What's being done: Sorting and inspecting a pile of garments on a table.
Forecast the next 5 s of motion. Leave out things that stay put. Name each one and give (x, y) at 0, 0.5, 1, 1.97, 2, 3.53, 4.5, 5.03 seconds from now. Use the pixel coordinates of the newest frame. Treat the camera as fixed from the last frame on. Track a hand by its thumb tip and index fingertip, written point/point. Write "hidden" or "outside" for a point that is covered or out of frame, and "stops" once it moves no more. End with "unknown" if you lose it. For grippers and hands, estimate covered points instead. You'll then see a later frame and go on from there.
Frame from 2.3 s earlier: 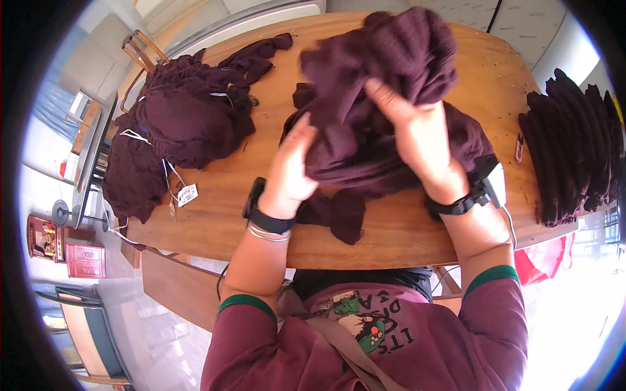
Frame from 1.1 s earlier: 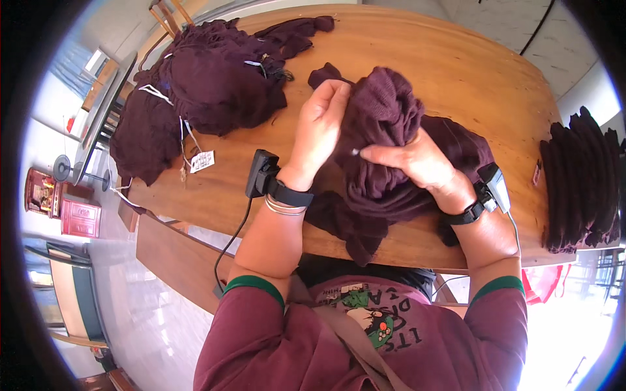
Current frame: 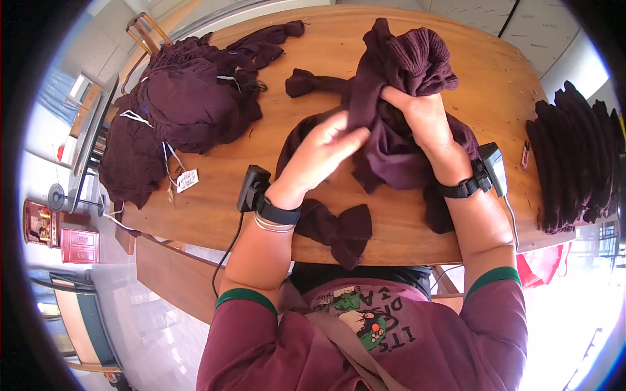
maroon knit garment: (396, 122) (358, 134) (382, 118) (382, 124) (381, 125) (365, 161) (361, 151) (373, 149)
left hand: (361, 133)/(368, 118) (279, 89)/(289, 91) (334, 113)/(335, 108) (323, 109)/(328, 100) (325, 111)/(329, 100) (340, 115)/(334, 110) (304, 93)/(318, 89) (346, 121)/(341, 119)
right hand: (376, 94)/(376, 64) (341, 157)/(341, 112) (353, 113)/(361, 97) (374, 110)/(375, 82) (366, 126)/(364, 101) (349, 109)/(351, 108) (332, 150)/(352, 130) (376, 92)/(369, 74)

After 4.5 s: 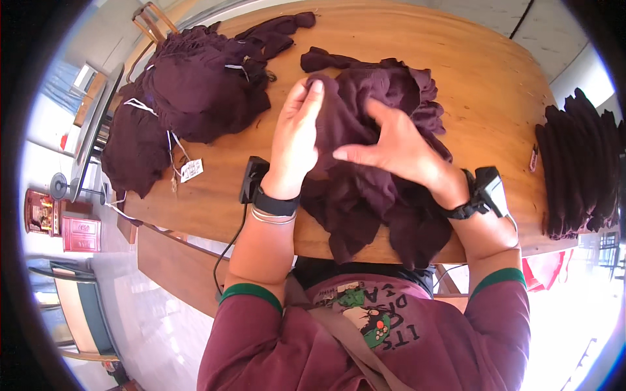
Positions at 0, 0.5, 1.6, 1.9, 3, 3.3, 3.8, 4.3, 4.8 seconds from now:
maroon knit garment: (372, 147) (383, 145) (379, 130) (368, 136) (360, 133) (371, 137) (366, 130) (373, 120) (383, 101)
left hand: (314, 85)/(328, 81) (357, 115)/(351, 112) (363, 120)/(364, 120) (329, 97)/(337, 102) (325, 90)/(335, 91) (311, 83)/(327, 83) (325, 94)/(335, 93) (296, 80)/(305, 86) (242, 87)/(248, 85)
right hand: (342, 145)/(363, 124) (388, 87)/(381, 68) (375, 90)/(374, 76) (356, 111)/(368, 92) (339, 154)/(342, 126) (349, 130)/(340, 112) (358, 108)/(355, 90) (372, 110)/(366, 93) (409, 81)/(406, 69)

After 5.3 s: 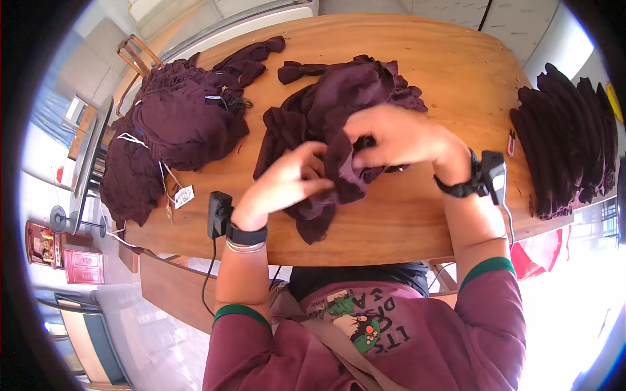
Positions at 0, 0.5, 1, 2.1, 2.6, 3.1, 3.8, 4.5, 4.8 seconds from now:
maroon knit garment: (342, 122) (348, 143) (369, 121) (352, 152) (345, 163) (356, 164) (360, 172) (362, 167) (367, 167)
left hand: (326, 189)/(324, 157) (307, 208)/(310, 188) (209, 103)/(206, 82) (314, 180)/(311, 155) (292, 147)/(285, 143) (343, 132)/(335, 126) (340, 135)/(341, 129) (346, 133)/(339, 120) (364, 147)/(343, 150)
right hand: (360, 162)/(345, 150) (400, 79)/(393, 74) (477, 34)/(477, 19) (362, 114)/(356, 96) (379, 166)/(378, 158) (356, 111)/(360, 102) (364, 127)/(374, 125) (359, 88)/(357, 95) (379, 67)/(377, 77)

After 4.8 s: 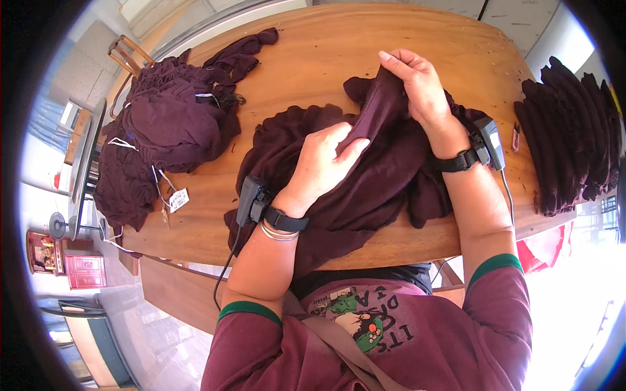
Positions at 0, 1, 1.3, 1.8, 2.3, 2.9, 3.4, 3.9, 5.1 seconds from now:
maroon knit garment: (367, 166) (357, 168) (358, 169) (355, 171) (354, 171) (353, 171) (352, 164) (324, 140) (373, 160)
left hand: (363, 144)/(341, 147) (323, 117)/(333, 113) (325, 120)/(329, 112) (334, 123)/(330, 112) (341, 128)/(338, 133) (335, 123)/(343, 111) (318, 154)/(308, 128) (170, 155)/(160, 137) (351, 180)/(350, 168)
right hand: (378, 57)/(375, 69) (346, 94)/(355, 92) (348, 115)/(356, 109) (346, 97)/(341, 78) (346, 97)/(341, 76) (347, 94)/(340, 90) (379, 54)/(375, 53) (424, 29)/(417, 25) (450, 36)/(444, 35)

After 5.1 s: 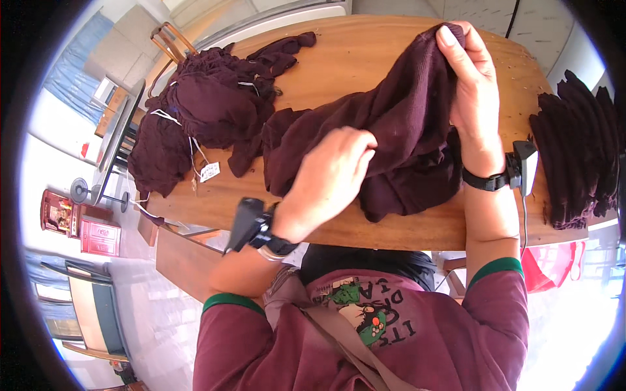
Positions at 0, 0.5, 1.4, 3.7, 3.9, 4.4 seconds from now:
maroon knit garment: (381, 137) (365, 167) (335, 164) (347, 173) (346, 164) (334, 170)
left hand: (365, 158)/(365, 147) (331, 160)/(328, 146) (359, 128)/(370, 116) (354, 148)/(362, 131) (351, 148)/(359, 129) (351, 137)/(358, 118)
right hand: (443, 37)/(438, 37) (358, 118)/(367, 100) (346, 113)/(350, 102) (333, 149)/(328, 140) (320, 213)/(311, 206) (366, 76)/(364, 79)

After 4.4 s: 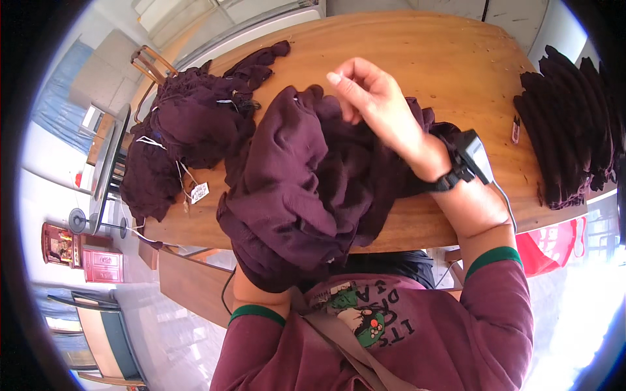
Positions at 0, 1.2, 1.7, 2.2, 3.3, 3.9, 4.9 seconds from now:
maroon knit garment: (313, 181) (316, 185) (320, 183) (309, 181) (305, 183) (309, 182) (303, 173)
left hand: (325, 146)/(331, 126) (314, 155)/(316, 134) (321, 154)/(323, 131) (309, 151)/(311, 129) (307, 154)/(307, 132) (301, 162)/(301, 137) (289, 169)/(288, 145)
right hand: (328, 84)/(328, 87) (314, 137)/(308, 122) (314, 154)/(311, 149) (328, 226)/(323, 223) (315, 223)/(309, 220) (313, 154)/(298, 152) (295, 239)/(283, 209)

